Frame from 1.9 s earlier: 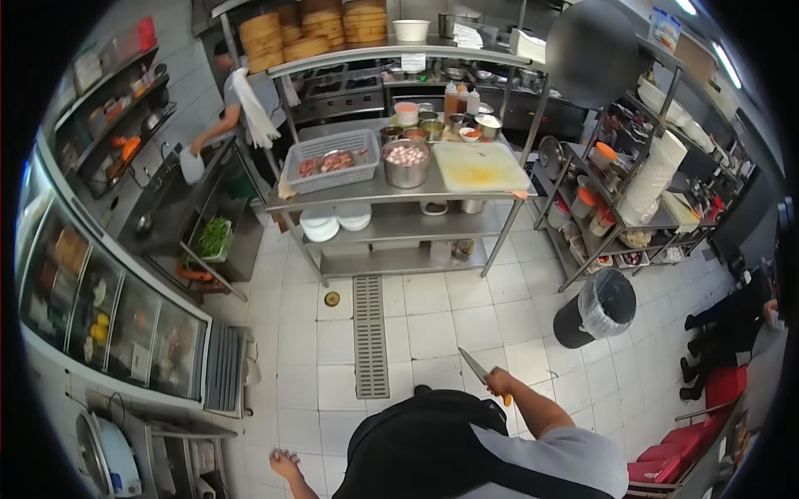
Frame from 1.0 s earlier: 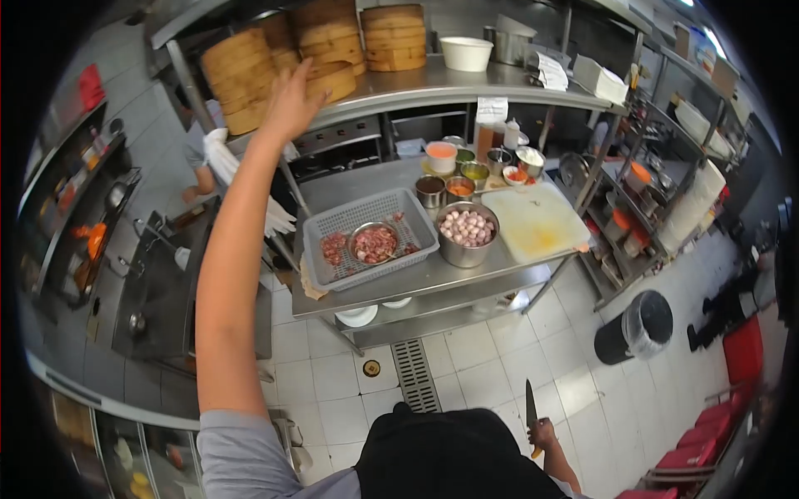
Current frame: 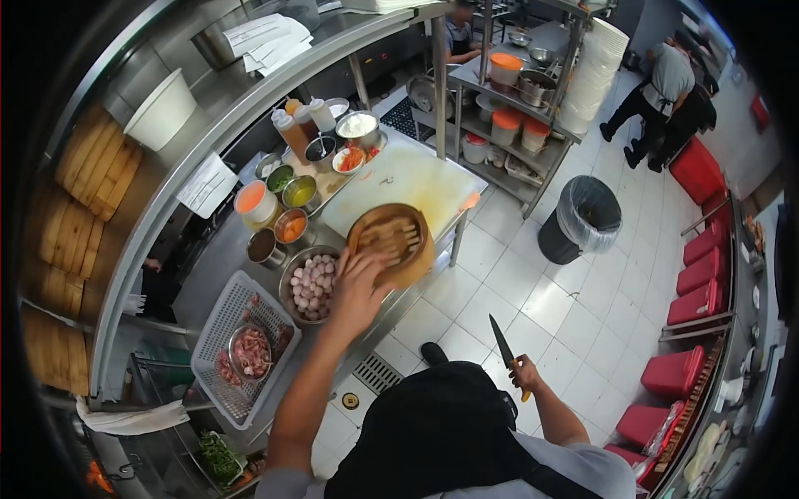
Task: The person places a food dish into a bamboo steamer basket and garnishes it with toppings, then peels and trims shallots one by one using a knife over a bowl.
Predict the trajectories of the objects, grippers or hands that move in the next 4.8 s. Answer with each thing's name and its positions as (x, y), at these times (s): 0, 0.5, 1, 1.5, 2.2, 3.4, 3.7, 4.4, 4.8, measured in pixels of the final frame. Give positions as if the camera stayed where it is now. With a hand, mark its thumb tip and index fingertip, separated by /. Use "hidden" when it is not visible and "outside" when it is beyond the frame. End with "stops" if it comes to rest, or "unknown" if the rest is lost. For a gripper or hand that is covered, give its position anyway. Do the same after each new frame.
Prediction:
chef's knife with orange handle: (508, 357) (493, 359) (404, 376) (336, 426) (321, 431) (316, 463) (331, 459) (322, 461) (309, 457)
small bamboo steamer basket: (391, 245) (385, 227) stops
left hand: (390, 288)/(382, 269) (380, 335)/(378, 315) unknown
right hand: (509, 361)/(514, 363) (501, 371)/(509, 366) (421, 376)/(423, 370) (339, 428)/(339, 420) (324, 432)/(321, 423) (317, 471)/(323, 461) (332, 468)/(339, 457) (325, 469)/(329, 460) (313, 463)/(316, 457)

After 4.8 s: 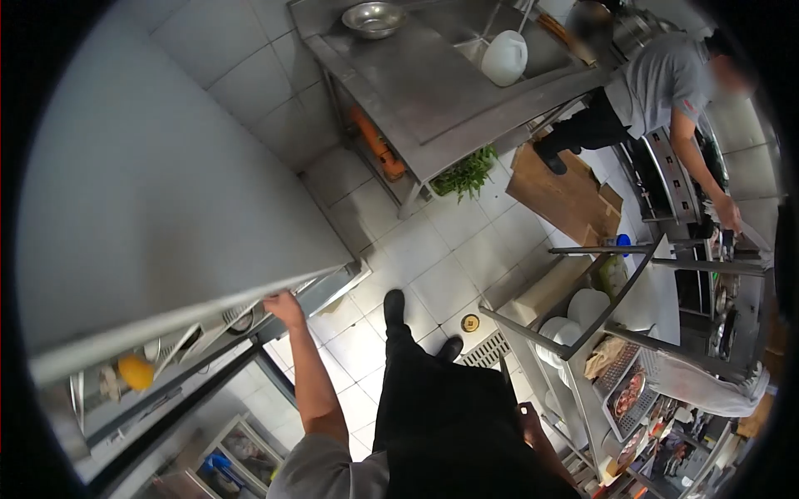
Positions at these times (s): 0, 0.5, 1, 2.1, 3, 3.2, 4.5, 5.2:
chef's knife with orange handle: (512, 393) (546, 353) (561, 297) (541, 319) (524, 374) (541, 407) outside (629, 486)
portion of brown marinated meat: hidden (509, 352) (553, 331) (525, 349) (498, 392) (516, 419) outside (634, 484)
small clear plastic bag: hidden (510, 349) (554, 329) (527, 347) (500, 389) (518, 417) outside (636, 483)
left hand: (282, 282)/(274, 279) (502, 364)/(497, 351) (602, 243)/(603, 226) unknown
right hand: (512, 407)/(515, 406) (544, 367)/(532, 364) (564, 322)/(547, 314) (540, 342)/(520, 334) (512, 385)/(498, 373) unknown

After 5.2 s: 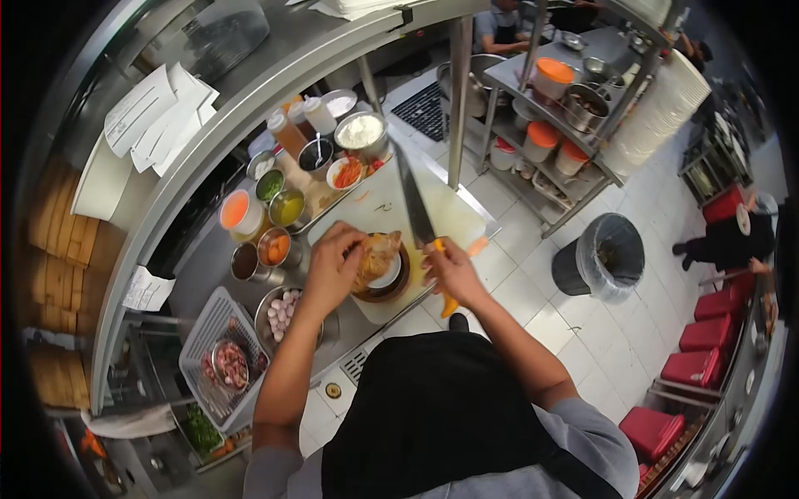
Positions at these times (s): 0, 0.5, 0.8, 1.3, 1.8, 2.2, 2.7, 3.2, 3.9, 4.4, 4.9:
chef's knife with orange handle: (423, 230) (410, 238) (425, 288) (451, 235) (433, 206) stops
portion of brown marinated meat: (377, 256) (369, 241) (385, 250) (371, 249) (374, 260) (374, 267) (378, 263) (378, 264) (383, 265) (368, 264) (368, 264)
small clear plastic bag: (373, 253) (377, 231) (386, 244) (356, 251) (361, 272) (362, 274) (366, 270) (369, 267) (409, 249) hidden hidden
left hand: (360, 250)/(363, 242) (366, 219)/(373, 210) (372, 229)/(378, 222) (329, 245)/(330, 236) (343, 276)/(336, 270) (349, 282)/(341, 275) (347, 276)/(343, 264) (343, 262)/(344, 258) (389, 237)/(395, 227) (293, 304)/(298, 294) (317, 336)/(315, 326)
right hand: (426, 246)/(424, 253) (419, 249)/(418, 261) (427, 286)/(425, 297) (457, 262)/(459, 256) (412, 251)/(399, 226) (396, 253)/(389, 243) (412, 246)/(405, 237) (404, 238)/(402, 237) (421, 235)/(431, 228) (558, 219)/(558, 213) (334, 167)/(332, 166)

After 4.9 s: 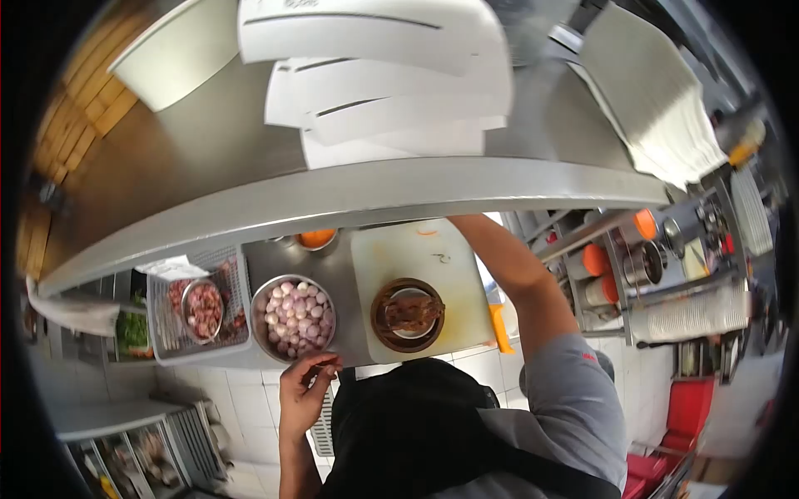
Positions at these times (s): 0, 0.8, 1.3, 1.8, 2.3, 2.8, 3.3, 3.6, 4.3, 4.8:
small bamboo steamer basket: (407, 316) (407, 316) (407, 316) (408, 315) (406, 315) (402, 322) (372, 307) (243, 259) (208, 233) (196, 223)
portion of brown marinated meat: (412, 312) (412, 312) (412, 312) (412, 312) (408, 313) (402, 320) (370, 311) (227, 261) hidden hidden
small white dish: (409, 314) (409, 314) (409, 314) (409, 314) (409, 315) (404, 322) (374, 312) (237, 264) hidden hidden
pinch of red chili strips: hidden hidden (415, 232) (412, 313) (415, 307) (409, 315) (375, 304) (229, 250) hidden hidden
left hand: (333, 368)/(335, 357) (331, 396)/(330, 386) (364, 351)/(362, 344) (382, 326)/(371, 322) (380, 325)/(371, 327) (375, 334)/(365, 335) (338, 324)/(332, 320) (206, 275)/(210, 274) (169, 218)/(173, 224) (172, 214)/(170, 217)
right hand: (419, 188)/(418, 184) (414, 195)/(417, 191) (419, 235)/(415, 230) (422, 311)/(415, 303) (436, 236)/(435, 232) (426, 250)/(427, 244) (425, 281)/(426, 277) (418, 317)/(417, 314) (412, 427)/(416, 425) (474, 365)/(490, 357)

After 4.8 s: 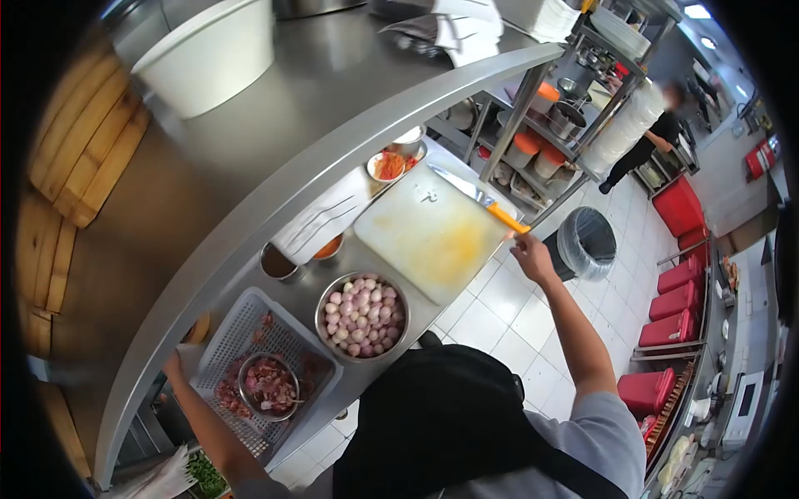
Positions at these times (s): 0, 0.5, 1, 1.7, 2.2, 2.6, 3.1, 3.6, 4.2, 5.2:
chef's knife with orange handle: (479, 197) (477, 195) (477, 266) (502, 257) (504, 212) (490, 196) (525, 217) (503, 224) (514, 344) (625, 241)
small bamboo steamer basket: (196, 329) (184, 316) stops
beige wiping cloth: hidden hidden hidden (269, 470) (325, 485) (427, 395) (378, 241) (426, 326) (413, 403) (459, 410)
green chili stem scrap: (429, 197) (429, 197) (429, 197) (429, 197) (429, 197) (429, 197) (429, 197) (429, 197) (441, 311) hidden
left hand: (170, 334)/(169, 340) (201, 462)/(198, 456) (199, 478)/(196, 473) (259, 478)/(258, 469) outside/(303, 483) (437, 392)/(422, 373) (415, 239)/(403, 220) (438, 313)/(430, 297) (425, 406)/(414, 389) (469, 398)/(463, 389)
right hand: (512, 252)/(517, 239) (499, 222)/(495, 202) (508, 271)/(503, 253) (516, 257)/(513, 247) (514, 227)/(508, 221) (497, 214)/(488, 207) (524, 241)/(519, 227) (507, 241)/(502, 228) (519, 348)/(505, 344) (604, 266)/(609, 255)

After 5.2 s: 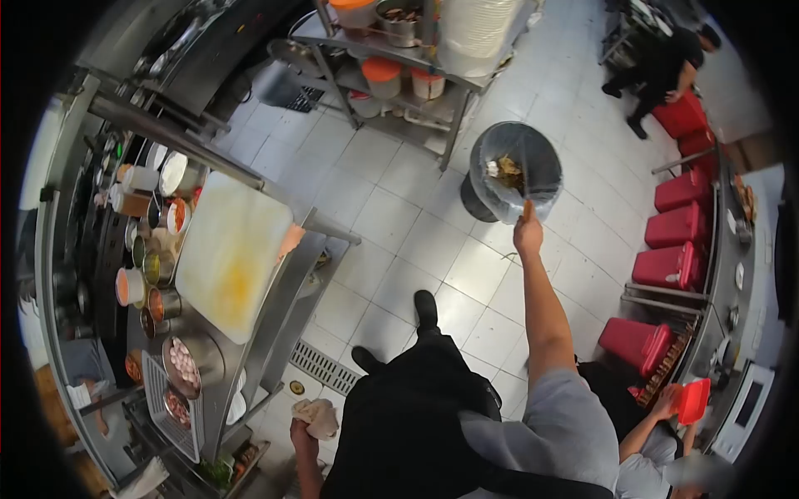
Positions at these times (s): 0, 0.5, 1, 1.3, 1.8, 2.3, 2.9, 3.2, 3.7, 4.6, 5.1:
chef's knife with orange handle: (526, 190) (435, 256) (260, 394) (305, 423) (313, 420) (302, 377) (209, 400) (195, 412) (197, 415) (199, 417) (186, 411)
beige wiping cloth: (316, 417) (316, 365) (316, 357) (246, 409) (236, 376) (240, 290) (223, 280) stops
left hand: (302, 416)/(303, 403) (301, 376)/(306, 358) (277, 389)/(277, 377) (229, 430)/(224, 426) (237, 400)/(225, 389) (209, 360)/(193, 346) (194, 401)/(203, 396) (189, 413)/(198, 408) (202, 430)/(196, 423) (204, 431)/(201, 422) (194, 409)/(191, 403)
right hand: (519, 217)/(529, 199) (446, 287)/(445, 266) (325, 413)/(315, 409) (346, 440)/(320, 431) (351, 445)/(332, 431) (330, 411)/(319, 390) (252, 409)/(216, 377) (218, 426)/(188, 398) (204, 431)/(198, 409) (204, 432)/(199, 408) (191, 427)/(187, 404)

